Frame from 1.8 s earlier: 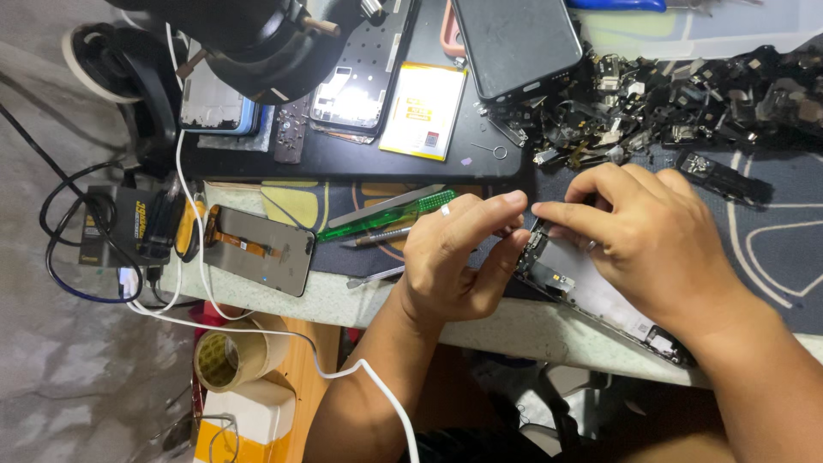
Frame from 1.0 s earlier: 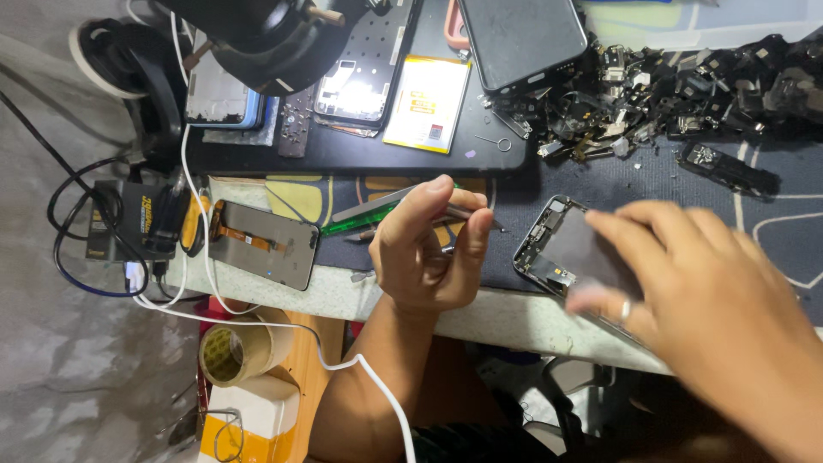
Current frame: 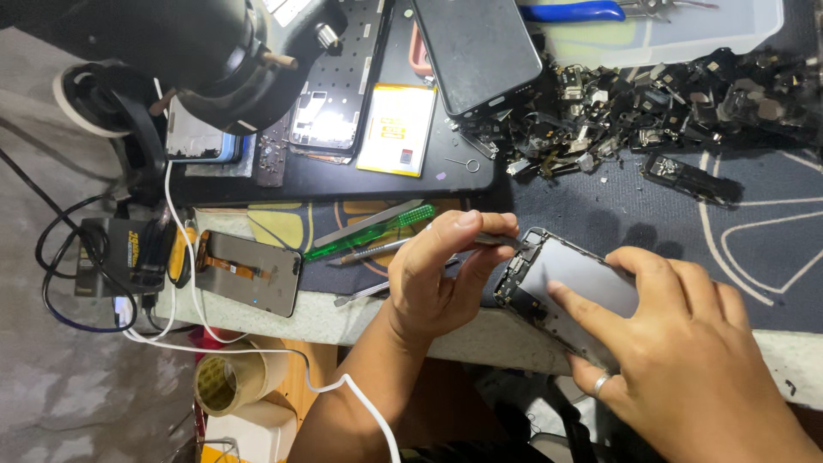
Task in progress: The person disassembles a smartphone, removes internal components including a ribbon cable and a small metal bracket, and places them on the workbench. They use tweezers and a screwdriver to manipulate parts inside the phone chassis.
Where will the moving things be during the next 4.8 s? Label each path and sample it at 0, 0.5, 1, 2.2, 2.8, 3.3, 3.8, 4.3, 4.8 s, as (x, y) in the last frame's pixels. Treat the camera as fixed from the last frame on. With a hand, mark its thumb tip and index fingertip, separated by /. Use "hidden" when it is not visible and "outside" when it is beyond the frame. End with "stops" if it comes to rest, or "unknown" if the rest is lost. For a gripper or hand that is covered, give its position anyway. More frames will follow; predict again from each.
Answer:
red-capped precision screwdriver: (491, 238) (510, 235) (515, 234) (529, 223) (519, 230) (518, 234) (496, 225) (509, 232) (505, 232)
left hand: (506, 243)/(469, 217) (516, 238)/(491, 211) (515, 235)/(503, 207) (546, 243)/(541, 210) (546, 241)/(537, 200) (534, 248)/(519, 202) (519, 232)/(475, 188) (529, 234)/(509, 195) (526, 234)/(494, 202)
right hand: (581, 369)/(562, 293) (579, 368)/(572, 301) (578, 367)/(571, 300) (580, 372)/(563, 301) (576, 367)/(551, 290) (582, 364)/(554, 291) (578, 356)/(559, 282) (558, 291)/(547, 248) (553, 288)/(547, 247)

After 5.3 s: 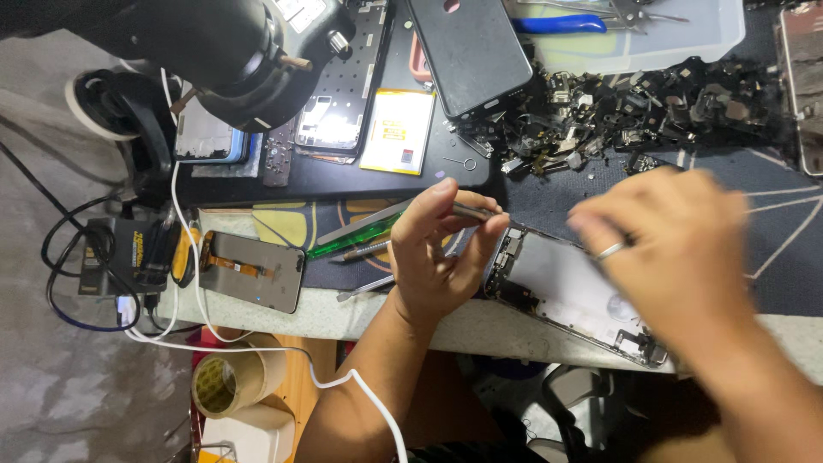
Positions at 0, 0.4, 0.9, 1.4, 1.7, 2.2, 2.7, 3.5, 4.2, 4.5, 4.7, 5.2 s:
open silver phone chassis: (576, 295) (576, 295) (581, 292) (583, 292) (581, 292) (582, 293) (582, 293) (582, 294) (581, 296) (583, 296) (586, 297) (595, 294)
red-capped precision screwdriver: (471, 212) (500, 212) (510, 217) (516, 219) (523, 209) (518, 213) (518, 213) (503, 207) (497, 203) (491, 204) (490, 205) (462, 200)
left hand: (501, 219)/(450, 181) (517, 219)/(495, 178) (524, 222)/(506, 178) (520, 220)/(515, 190) (530, 224)/(539, 187) (515, 226)/(521, 185) (520, 219)/(525, 184) (525, 212)/(501, 167) (514, 208)/(489, 169) (511, 209)/(473, 171) (512, 216)/(468, 177) (488, 206)/(432, 175)
right hand: (584, 229)/(593, 224) (642, 183)/(655, 174) (544, 258)/(548, 236) (547, 249)/(544, 232) (566, 251)/(547, 232) (555, 243)/(545, 234) (549, 246)/(544, 231) (548, 242)/(545, 231) (551, 241)/(548, 228) (544, 244)/(548, 226) (543, 243)/(547, 232) (658, 179)/(670, 167)

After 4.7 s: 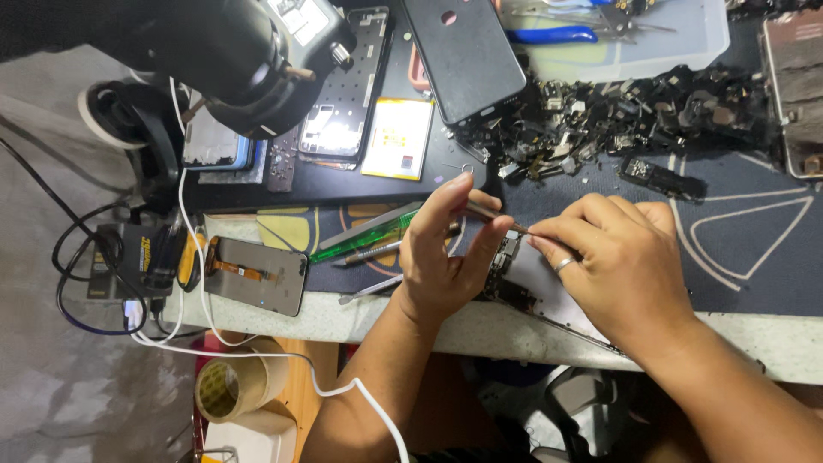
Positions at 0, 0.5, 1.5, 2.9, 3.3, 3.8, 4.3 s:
open silver phone chassis: (572, 296) (580, 293) (566, 323) (561, 297) (561, 297) (561, 297) (529, 298)
red-capped precision screwdriver: (481, 210) (450, 207) (423, 252) (410, 307) (404, 302) (380, 257) (404, 244)
metal craft knife with brass collar: (383, 250) (383, 250) hidden (372, 252) (398, 243) (299, 253) (366, 263)
thin silver screwdriver: (375, 287) (375, 287) (375, 287) (375, 287) (382, 278) (340, 263) (348, 262)
left hand: (502, 220)/(459, 182) (479, 211)/(425, 181) (448, 252)/(392, 251) (357, 273)/(354, 259) (379, 254)/(369, 251) (330, 266)/(320, 245) (410, 264)/(402, 252)
right hand: (533, 247)/(536, 236) (640, 185)/(651, 174) (520, 257)/(517, 235) (467, 299)/(447, 283) (446, 291)/(435, 280) (421, 255)/(418, 250) (533, 268)/(531, 235)

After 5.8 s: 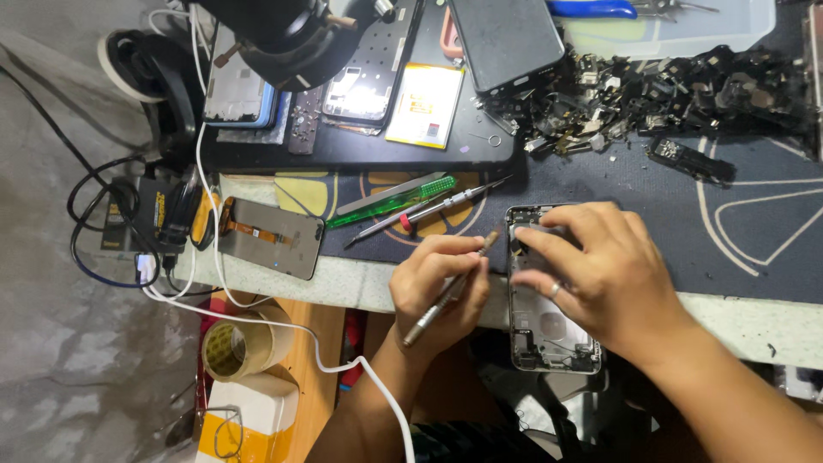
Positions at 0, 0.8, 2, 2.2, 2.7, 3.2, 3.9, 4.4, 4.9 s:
red-capped precision screwdriver: (450, 202) (450, 202) (450, 202) (450, 202) (450, 202) (450, 202) (458, 194) (448, 175) (446, 200)
metal craft knife with brass collar: (450, 291) (465, 302) (486, 302) (487, 300) (491, 298) (455, 252) (483, 193) stops
black ribbon cable assembly: (519, 244) (529, 224) (528, 222) (529, 222) (527, 224) (522, 229) (518, 231) stops
left hand: (486, 260)/(472, 257) (496, 270)/(488, 267) (505, 278)/(498, 278) (509, 277)/(499, 281) (509, 282)/(504, 279) (479, 270)/(449, 253) (425, 225)/(429, 197) (417, 213)/(413, 200) (435, 217)/(405, 198)
right hand: (524, 278)/(523, 232) (536, 234)/(546, 231) (535, 232)/(545, 227) (532, 232)/(545, 226) (532, 235)/(537, 223) (535, 247)/(538, 227) (534, 256)/(539, 241) (541, 260)/(537, 243) (544, 263)/(539, 246)

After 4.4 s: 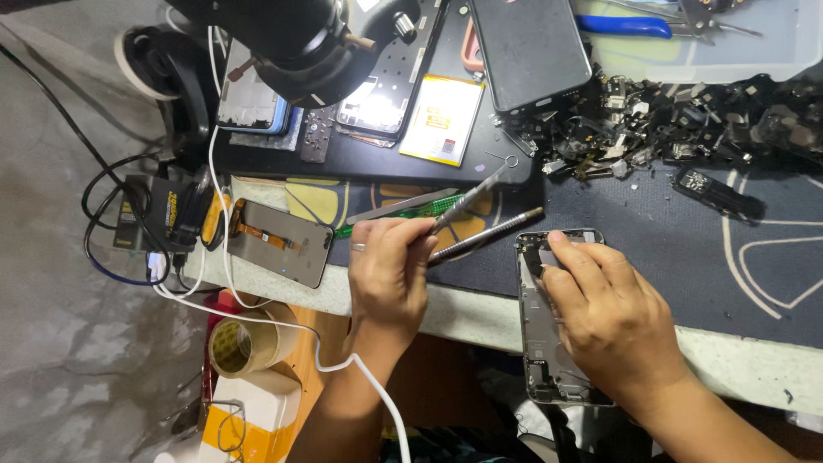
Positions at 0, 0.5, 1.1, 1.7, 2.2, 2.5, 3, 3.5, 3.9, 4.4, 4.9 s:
red-capped precision screwdriver: (465, 202) (459, 240) (522, 237) (532, 239) (530, 235) (528, 233) (526, 229) (527, 229) (516, 226) (472, 215) (473, 215)
left hand: (430, 232)/(427, 219) (449, 245)/(419, 228) (524, 239)/(518, 224) (530, 241)/(533, 219) (539, 232)/(535, 203) (550, 237)/(535, 206) (526, 223)/(515, 202) (525, 224)/(523, 205) (526, 229)/(508, 203) (499, 225)/(430, 193) (497, 231)/(428, 193)
right hand: (556, 286)/(554, 269) (559, 290)/(556, 272) (565, 289)/(559, 271) (564, 293)/(558, 272) (561, 289)/(560, 272) (567, 290)/(565, 279) (565, 289)/(563, 275) (566, 287)/(563, 272) (566, 282)/(562, 252) (545, 294)/(559, 270) (568, 253)/(568, 236)

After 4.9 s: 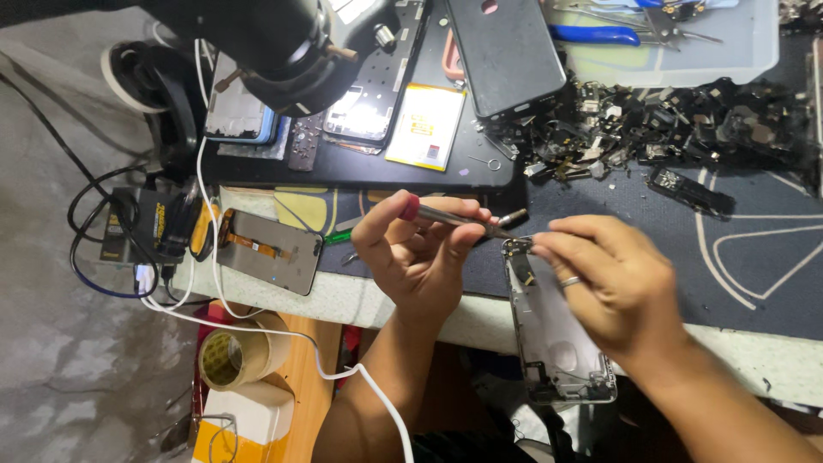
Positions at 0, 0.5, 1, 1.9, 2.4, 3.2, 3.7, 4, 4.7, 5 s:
red-capped precision screwdriver: (453, 219) (445, 216) (464, 228) (463, 228) (464, 232) (466, 232) (457, 230) (460, 230) (491, 241) (493, 236)
black ribbon cable assembly: (521, 266) (521, 266) (509, 273) (527, 248) (530, 246) (517, 254) (509, 256) (507, 259) (524, 239) (536, 235)
left hand: (476, 233)/(407, 198) (470, 230)/(404, 199) (484, 228)/(442, 208) (484, 221)/(449, 205) (487, 227)/(450, 210) (485, 226)/(449, 213) (482, 228)/(447, 219) (482, 227)/(448, 218) (508, 247)/(472, 228) (509, 241)/(474, 221)
right hand: (547, 252)/(546, 235) (664, 193)/(673, 171) (497, 305)/(514, 247) (545, 253)/(554, 244) (552, 243)/(558, 240) (531, 279)/(539, 264) (531, 270)/(541, 257) (534, 290)/(529, 271) (546, 301)/(529, 268) (510, 350)/(523, 282)

